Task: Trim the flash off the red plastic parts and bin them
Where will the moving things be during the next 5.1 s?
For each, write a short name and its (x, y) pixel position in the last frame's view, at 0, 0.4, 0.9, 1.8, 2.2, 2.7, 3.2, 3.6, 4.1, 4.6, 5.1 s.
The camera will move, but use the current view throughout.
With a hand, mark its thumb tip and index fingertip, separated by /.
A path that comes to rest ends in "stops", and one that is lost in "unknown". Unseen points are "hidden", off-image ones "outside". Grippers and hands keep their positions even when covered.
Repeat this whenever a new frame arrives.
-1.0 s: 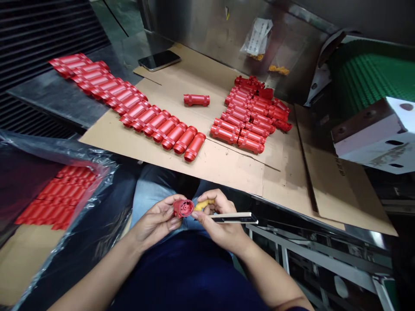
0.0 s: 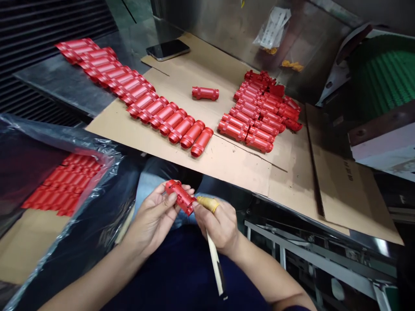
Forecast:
red plastic cylindrical part: (181, 197) (177, 191) (177, 193) (178, 197) (178, 197) (178, 195) (179, 197) (179, 196) (182, 197) (185, 199) (181, 210)
left hand: (177, 189)/(178, 180) (173, 185)/(172, 172) (174, 188)/(172, 178) (175, 189)/(176, 180) (176, 189)/(178, 180) (176, 188)/(176, 177) (177, 189)/(179, 180) (177, 188)/(179, 179) (184, 200)/(176, 192) (184, 199)/(175, 191) (171, 192)/(191, 189)
right hand: (195, 212)/(192, 205) (205, 214)/(202, 203) (199, 229)/(191, 217) (199, 228)/(193, 221) (213, 203)/(207, 197) (200, 233)/(192, 221) (197, 234)/(189, 225) (216, 201)/(210, 193) (196, 216)/(191, 203) (215, 205)/(211, 196) (196, 199)/(200, 201)

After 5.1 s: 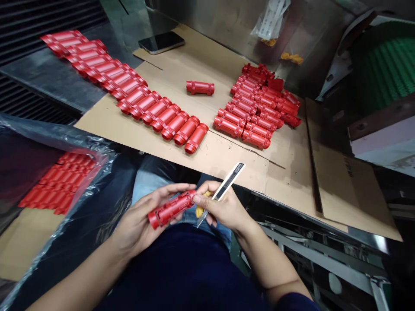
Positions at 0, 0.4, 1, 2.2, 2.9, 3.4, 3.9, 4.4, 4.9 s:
red plastic cylindrical part: (173, 208) (171, 189) (172, 192) (172, 193) (175, 193) (176, 195) stops
left hand: (162, 190)/(184, 186) (166, 183)/(172, 171) (168, 185)/(176, 173) (171, 186)/(176, 175) (173, 186)/(180, 177) (173, 187)/(181, 177) (178, 190)/(185, 184) (174, 187)/(183, 174) (173, 190)/(182, 173)
right hand: (189, 197)/(194, 198) (193, 218)/(186, 208) (182, 230)/(172, 220) (185, 227)/(178, 223) (187, 246)/(180, 238) (186, 231)/(177, 221) (183, 223)/(174, 220) (204, 212)/(196, 201) (186, 235)/(176, 226)

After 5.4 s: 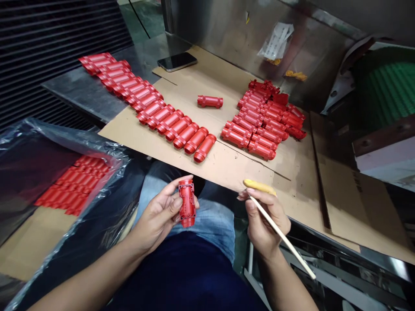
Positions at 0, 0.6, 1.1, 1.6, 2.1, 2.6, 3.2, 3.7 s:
red plastic cylindrical part: (187, 203) (218, 151) stops
red plastic cylindrical part: (210, 101) (210, 101) (199, 149) (184, 212) (180, 203) stops
left hand: (183, 198)/(190, 179) (226, 138)/(219, 124) unknown
right hand: (248, 200)/(250, 192) (271, 187)/(272, 181) (270, 186)/(267, 188) (202, 214)/(203, 214) (192, 219)/(196, 223) (193, 239)/(188, 226) (195, 239)/(188, 228) (196, 238)/(189, 229)

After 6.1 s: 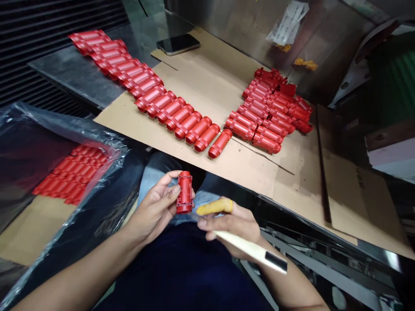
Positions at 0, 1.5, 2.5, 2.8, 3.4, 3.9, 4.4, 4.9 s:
red plastic cylindrical part: (185, 192) (186, 195) (185, 191) (181, 190) (183, 195) (183, 194) (188, 201) (184, 214)
left hand: (183, 186)/(186, 175) (184, 189)/(188, 177) (183, 186)/(183, 174) (180, 189)/(174, 175) (187, 203)/(181, 194) (188, 201)/(182, 194) (187, 203)/(182, 189) (184, 197)/(195, 188)
right hand: (201, 240)/(194, 228) (202, 233)/(197, 223) (210, 224)/(207, 213) (212, 217)/(208, 208) (198, 212)/(192, 203) (199, 212)/(194, 202) (222, 196)/(218, 191) (205, 193)/(203, 195)

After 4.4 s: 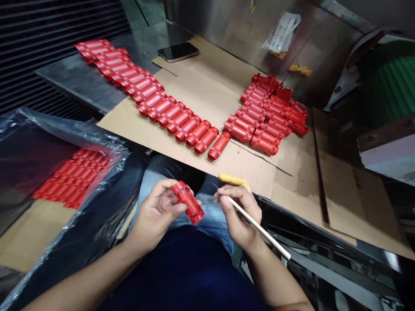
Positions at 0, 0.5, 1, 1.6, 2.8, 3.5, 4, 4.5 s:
red plastic cylindrical part: (188, 202) (184, 215) (178, 191) (180, 196) (183, 198) (186, 196) stops
left hand: (187, 205)/(182, 190) (184, 198)/(195, 190) (174, 181)/(184, 173) (177, 186)/(187, 174) (182, 188)/(190, 178) (184, 187)/(190, 167) (186, 188)/(193, 168) (188, 187)/(192, 169)
right hand: (221, 197)/(217, 192) (205, 194)/(203, 196) (199, 222)/(192, 211) (192, 233)/(185, 222) (197, 218)/(188, 203) (203, 233)/(197, 223) (199, 239)/(194, 226) (196, 228)/(187, 227)

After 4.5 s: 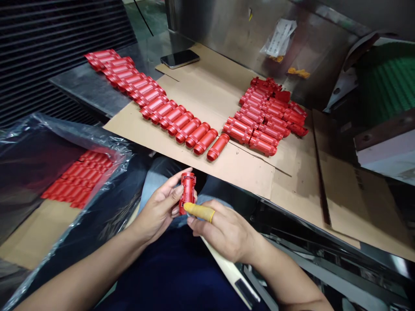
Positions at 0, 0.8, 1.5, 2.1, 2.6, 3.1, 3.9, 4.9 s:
red plastic cylindrical part: (187, 193) (208, 174) (227, 150) stops
red plastic cylindrical part: (237, 134) (237, 134) (236, 134) (201, 208) (194, 204) (195, 202) (193, 193) (179, 192)
left hand: (187, 186)/(192, 170) (218, 184)/(213, 154) (236, 132)/(238, 134) (203, 197)/(215, 198) (189, 192)/(203, 199) (191, 191)/(200, 202) (184, 199)/(180, 188) (177, 188)/(176, 176)
right hand: (194, 225)/(185, 224) (262, 190)/(265, 183) (282, 182)/(281, 176) (233, 201)/(231, 196) (212, 206)/(213, 209) (213, 202)/(213, 206) (211, 196)/(210, 205) (196, 227)/(189, 215)

